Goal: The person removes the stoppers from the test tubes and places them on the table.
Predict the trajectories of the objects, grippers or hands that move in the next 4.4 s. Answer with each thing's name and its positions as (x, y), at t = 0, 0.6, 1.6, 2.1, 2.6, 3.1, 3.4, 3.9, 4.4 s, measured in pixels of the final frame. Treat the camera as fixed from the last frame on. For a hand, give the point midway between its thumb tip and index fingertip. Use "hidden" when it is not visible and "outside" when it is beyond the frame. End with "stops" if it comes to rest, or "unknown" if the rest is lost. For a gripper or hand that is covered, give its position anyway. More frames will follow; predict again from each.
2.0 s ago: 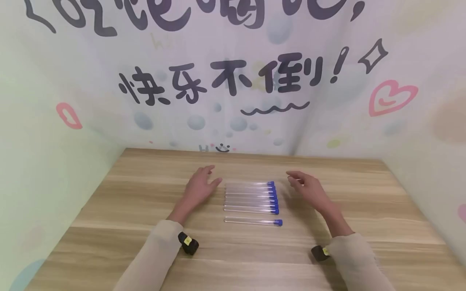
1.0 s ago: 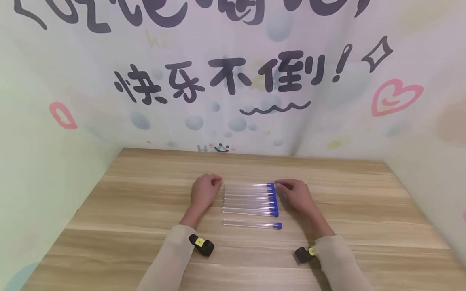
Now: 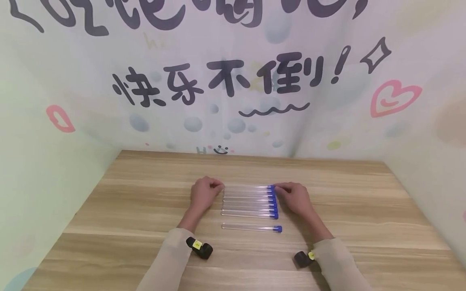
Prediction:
clear test tube: (248, 187) (247, 186) (248, 177) (249, 172) (250, 176) stops
blue stopper: (271, 187) (271, 186) (273, 177) (272, 173) (274, 175) stops
left hand: (222, 185) (222, 184) (223, 177) (226, 172) (229, 175) (232, 176) stops
right hand: (275, 186) (276, 185) (276, 176) (273, 173) (273, 175) (274, 175) stops

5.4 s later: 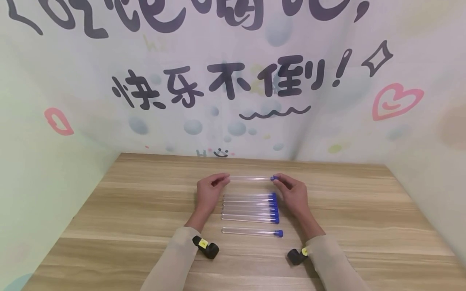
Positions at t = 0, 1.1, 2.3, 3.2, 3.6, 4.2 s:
left hand: (229, 177) (226, 178) (229, 178) (225, 179) (224, 186) (225, 190)
right hand: (273, 179) (280, 180) (279, 180) (283, 179) (279, 189) (276, 192)

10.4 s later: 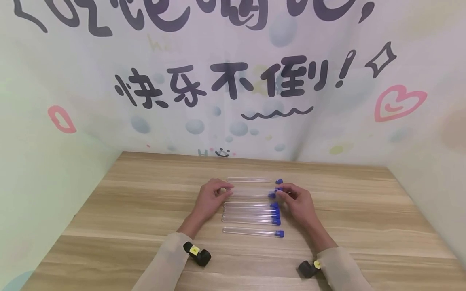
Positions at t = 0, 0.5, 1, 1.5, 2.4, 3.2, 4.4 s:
right hand: (276, 190) (280, 187) stops

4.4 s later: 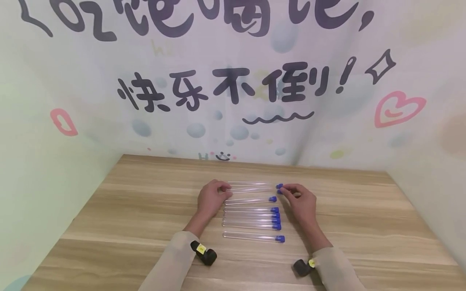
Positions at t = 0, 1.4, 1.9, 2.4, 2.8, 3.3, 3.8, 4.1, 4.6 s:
right hand: (281, 187) (280, 188) (280, 189) (277, 193) (275, 199) (275, 199) (277, 196) stops

